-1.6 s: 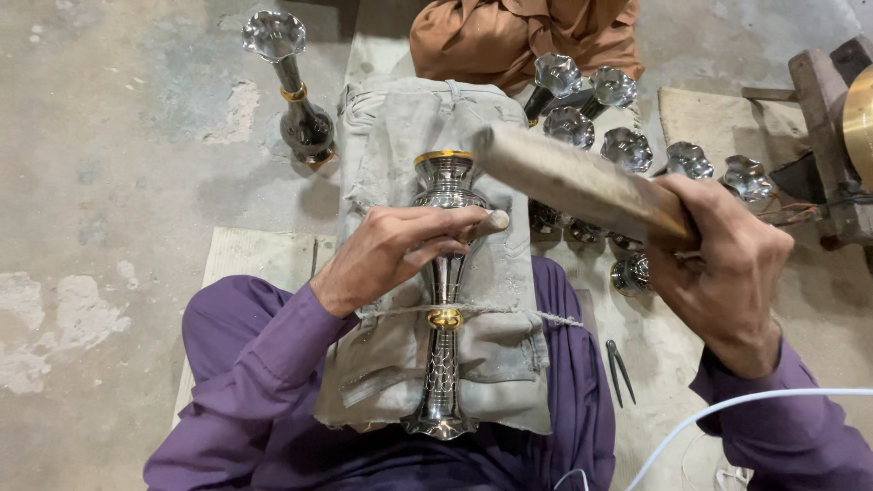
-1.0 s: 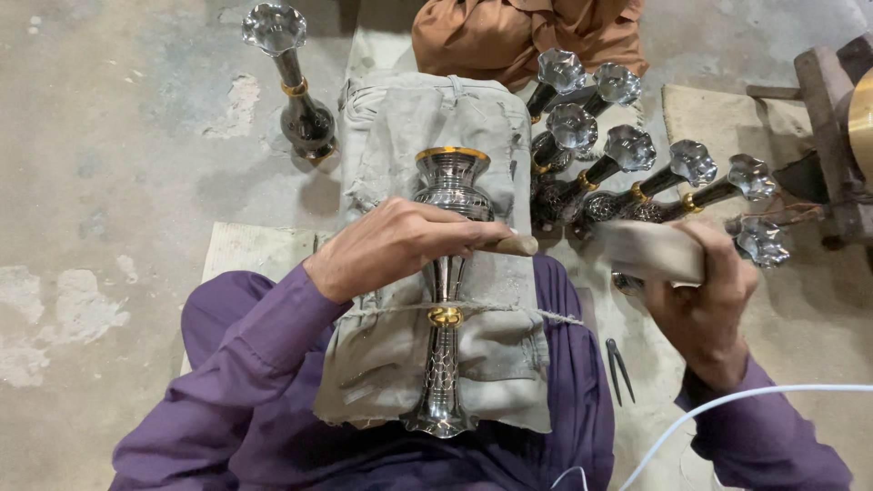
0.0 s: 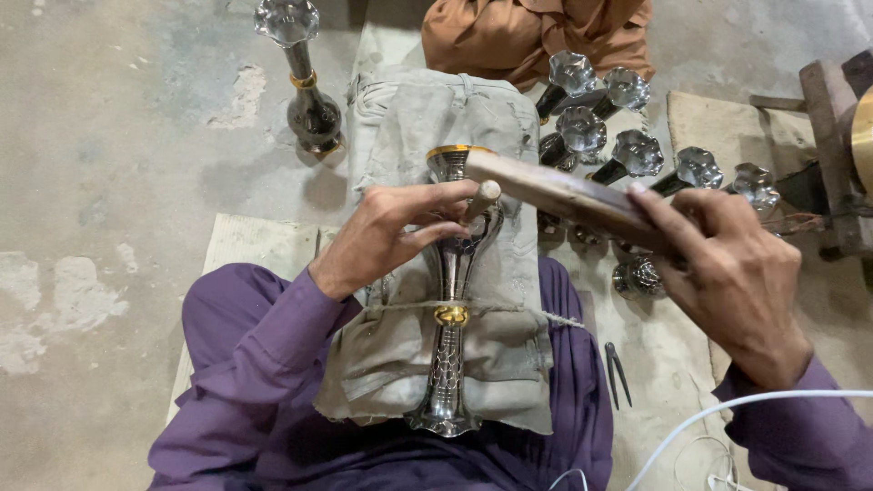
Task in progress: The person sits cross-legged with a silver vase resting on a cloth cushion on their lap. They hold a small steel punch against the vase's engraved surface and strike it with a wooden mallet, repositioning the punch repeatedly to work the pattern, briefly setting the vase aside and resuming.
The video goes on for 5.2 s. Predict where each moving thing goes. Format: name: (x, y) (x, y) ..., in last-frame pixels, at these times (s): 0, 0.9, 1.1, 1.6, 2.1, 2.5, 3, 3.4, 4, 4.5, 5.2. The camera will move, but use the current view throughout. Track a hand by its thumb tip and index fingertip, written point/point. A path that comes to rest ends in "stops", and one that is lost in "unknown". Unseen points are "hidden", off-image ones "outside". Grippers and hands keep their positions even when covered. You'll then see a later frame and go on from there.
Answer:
wooden mallet stick: (580, 202) (542, 131) (527, 154) (540, 147) (527, 158) (466, 192) (434, 219) (549, 176) (516, 152) (654, 164) (700, 280)
small steel punch: (479, 205) (455, 206) (438, 210) (422, 216) (420, 235) (421, 243) (431, 234) (440, 227) (454, 215) (493, 223) (515, 251)
left hand: (456, 230)/(475, 185) (448, 235)/(447, 193) (445, 234)/(436, 194) (441, 234)/(423, 205) (437, 244)/(425, 217) (436, 247)/(420, 215) (437, 255)/(423, 225) (446, 248)/(433, 220) (460, 245)/(451, 204) (469, 251)/(484, 211) (466, 249)/(519, 234)
right hand: (653, 251)/(642, 187) (620, 172)/(597, 104) (606, 160)/(571, 91) (557, 136)/(500, 93) (495, 150)/(425, 127) (489, 173)/(440, 139) (499, 186)/(436, 153) (557, 172)/(491, 136) (615, 189)/(597, 140) (635, 221)/(646, 181) (637, 263)/(651, 247)

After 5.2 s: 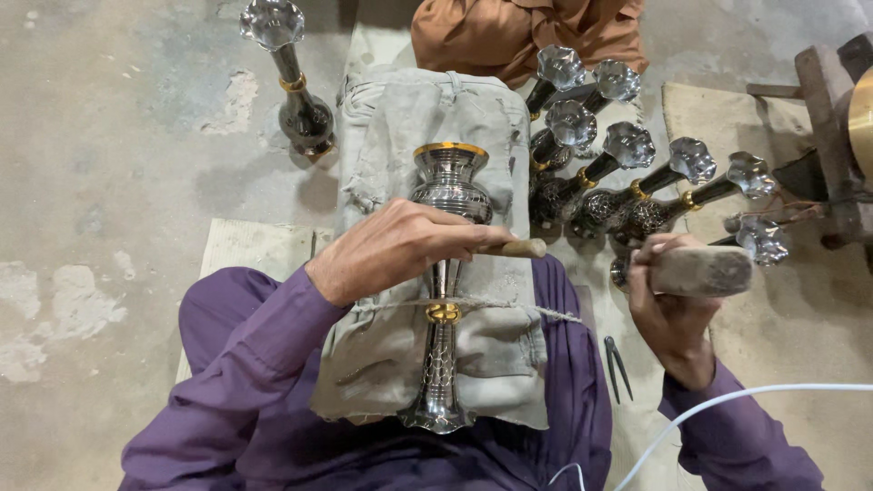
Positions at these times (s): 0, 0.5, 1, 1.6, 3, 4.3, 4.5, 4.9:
wooden mallet stick: (696, 270) (633, 201) (550, 170) (544, 159) (538, 228) (690, 263) (580, 214) (544, 180)
small steel punch: (507, 247) (442, 202) (426, 210) (427, 222) (515, 252) (505, 246) (470, 219) (437, 220)
left hand: (459, 247)/(510, 229) (441, 233)/(447, 187) (433, 239)/(426, 189) (434, 241)/(421, 197) (476, 251)/(519, 235) (457, 251)/(508, 224) (454, 249)/(469, 202) (445, 245)/(429, 198)
right hand: (632, 255)/(646, 239) (639, 251)/(656, 208) (627, 207)/(606, 139) (578, 151)/(526, 99) (584, 281)/(587, 233) (616, 265)/(627, 243) (612, 264)/(621, 222) (613, 220)/(614, 162)

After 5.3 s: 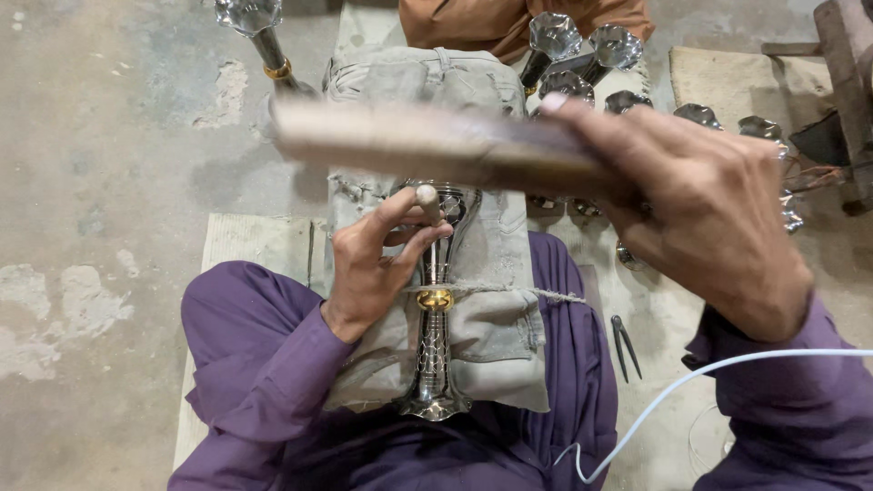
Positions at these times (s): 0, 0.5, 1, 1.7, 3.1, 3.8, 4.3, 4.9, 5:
wooden mallet stick: (471, 150) (537, 151) (558, 187) (611, 177) (458, 169) (508, 165) (502, 174) (433, 410) (438, 411)
small steel punch: (430, 206) (473, 198) (491, 210) (433, 188) (379, 219) (437, 354) (434, 305) (389, 273) (393, 272)
engraved silver vase with gold bands: (435, 270) (435, 270) (435, 270) (435, 270) (435, 270) (433, 236) stops
left hand: (438, 229)/(424, 190) (452, 233)/(462, 179) (465, 242)/(495, 189) (434, 230)/(433, 174) (408, 239)/(370, 205) (469, 331)/(432, 322) (456, 326)/(426, 288) (428, 296)/(390, 266) (432, 298)/(396, 265)
right hand: (600, 174)/(570, 112) (605, 190)/(605, 131) (617, 217)/(630, 179) (620, 239)/(636, 194) (539, 181)/(511, 128) (549, 230)/(562, 186) (520, 268)/(532, 225) (465, 387)/(449, 366) (461, 390)/(446, 373)

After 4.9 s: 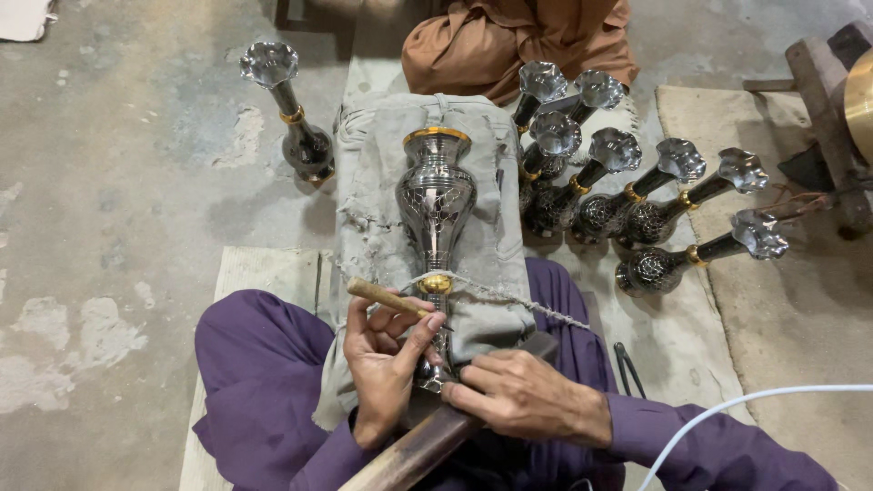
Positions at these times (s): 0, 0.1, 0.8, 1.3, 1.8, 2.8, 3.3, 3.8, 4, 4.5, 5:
wooden mallet stick: (436, 436) (442, 438) (645, 211) (617, 134) (550, 202) (539, 185) (461, 147) (485, 132) (501, 147) (593, 172) (566, 218)
small steel punch: (393, 300) (397, 299) (447, 195) (483, 210) (487, 216) (428, 195) (421, 199) (442, 192) (459, 195) (491, 210) (495, 213)
left hand: (431, 322)/(394, 293) (435, 325)/(400, 293) (438, 229)/(444, 176) (454, 240)/(484, 195) (456, 238)/(486, 200) (444, 226)/(424, 178) (439, 226)/(418, 181) (445, 227)/(434, 176) (450, 231)/(452, 179) (462, 240)/(488, 194) (462, 240)/(496, 198)
right hand: (468, 414)/(452, 391) (465, 416)/(449, 399) (528, 262)/(546, 248) (596, 239)/(628, 183) (614, 246)/(619, 186) (608, 233)/(586, 167) (582, 169)/(539, 107) (587, 176)/(566, 107) (601, 183)/(575, 123) (601, 236)/(618, 192) (589, 278)/(599, 231)

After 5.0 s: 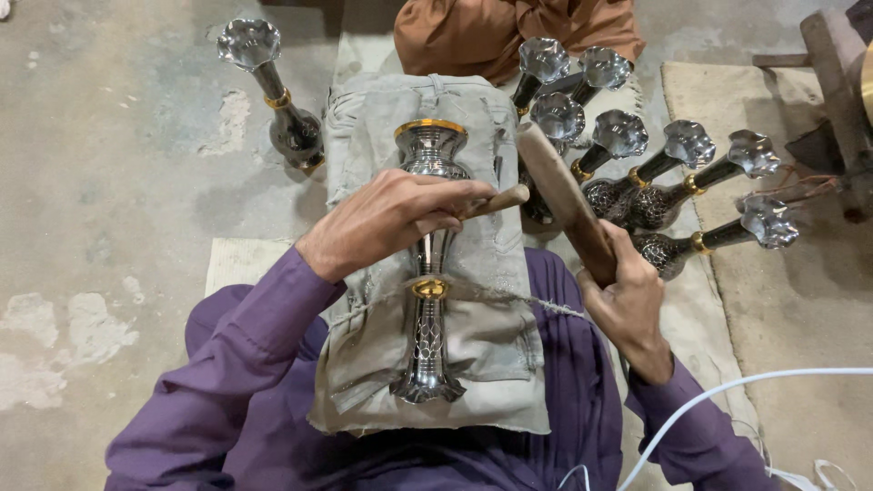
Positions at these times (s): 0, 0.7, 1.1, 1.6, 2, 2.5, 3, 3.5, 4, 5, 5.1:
wooden mallet stick: (567, 205) (645, 202) (581, 165) (531, 164) (539, 154) (514, 160) (521, 156) (573, 168) (563, 196) (556, 212) (526, 222)
small steel punch: (494, 203) (506, 216) (482, 190) (467, 190) (449, 186) (443, 194) (475, 190) (501, 198) (506, 208) (515, 210) (514, 216)
left hand: (459, 232)/(494, 187) (460, 222)/(502, 201) (455, 224)/(475, 175) (450, 221)/(460, 169) (444, 216)/(438, 167) (443, 218)/(432, 171) (458, 221)/(469, 168) (465, 218)/(503, 182) (461, 220)/(507, 190) (472, 213)/(515, 192) (476, 212)/(521, 197)
right hand: (590, 267)/(602, 218) (592, 249)/(618, 217) (602, 224)/(637, 178) (615, 204)/(619, 144) (621, 217)/(598, 146) (611, 176)/(596, 127) (600, 188)/(601, 139) (584, 235)/(598, 207) (573, 259)/(582, 228) (566, 270)/(573, 238) (564, 272)/(566, 236)

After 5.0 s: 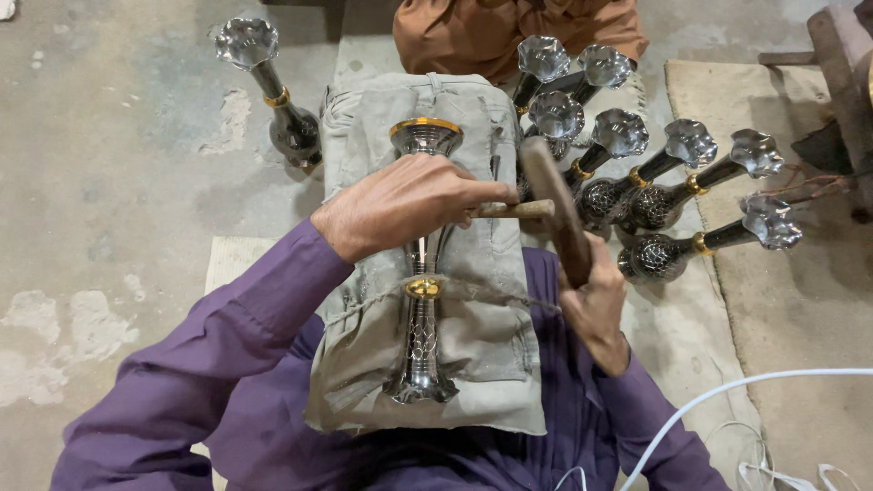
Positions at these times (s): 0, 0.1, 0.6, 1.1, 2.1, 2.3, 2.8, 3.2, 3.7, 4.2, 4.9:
wooden mallet stick: (557, 211) (526, 222) (605, 232) (559, 177) (526, 138) (554, 183) (544, 102) (525, 175) (544, 151) (572, 158) (638, 149)
small steel punch: (513, 210) (512, 216) (513, 222) (483, 189) (423, 199) (432, 196) (454, 190) (451, 201) (491, 187) (501, 188) (501, 169)
left hand: (470, 213)/(513, 192) (473, 211)/(518, 197) (459, 210)/(516, 196) (452, 218)/(469, 169) (437, 215)/(417, 180) (439, 214)/(423, 186) (445, 213)/(447, 175) (450, 215)/(449, 184) (461, 217)/(487, 169) (460, 217)/(498, 172) (469, 205)/(502, 151)
right hand: (566, 271)/(573, 238) (565, 272)/(566, 236) (574, 249)/(587, 229) (592, 214)/(613, 174) (626, 162)/(611, 122) (622, 172)/(607, 131) (625, 172)/(626, 132) (612, 181)/(613, 149) (611, 205)/(609, 170) (585, 225)/(594, 200) (562, 258)/(597, 208)

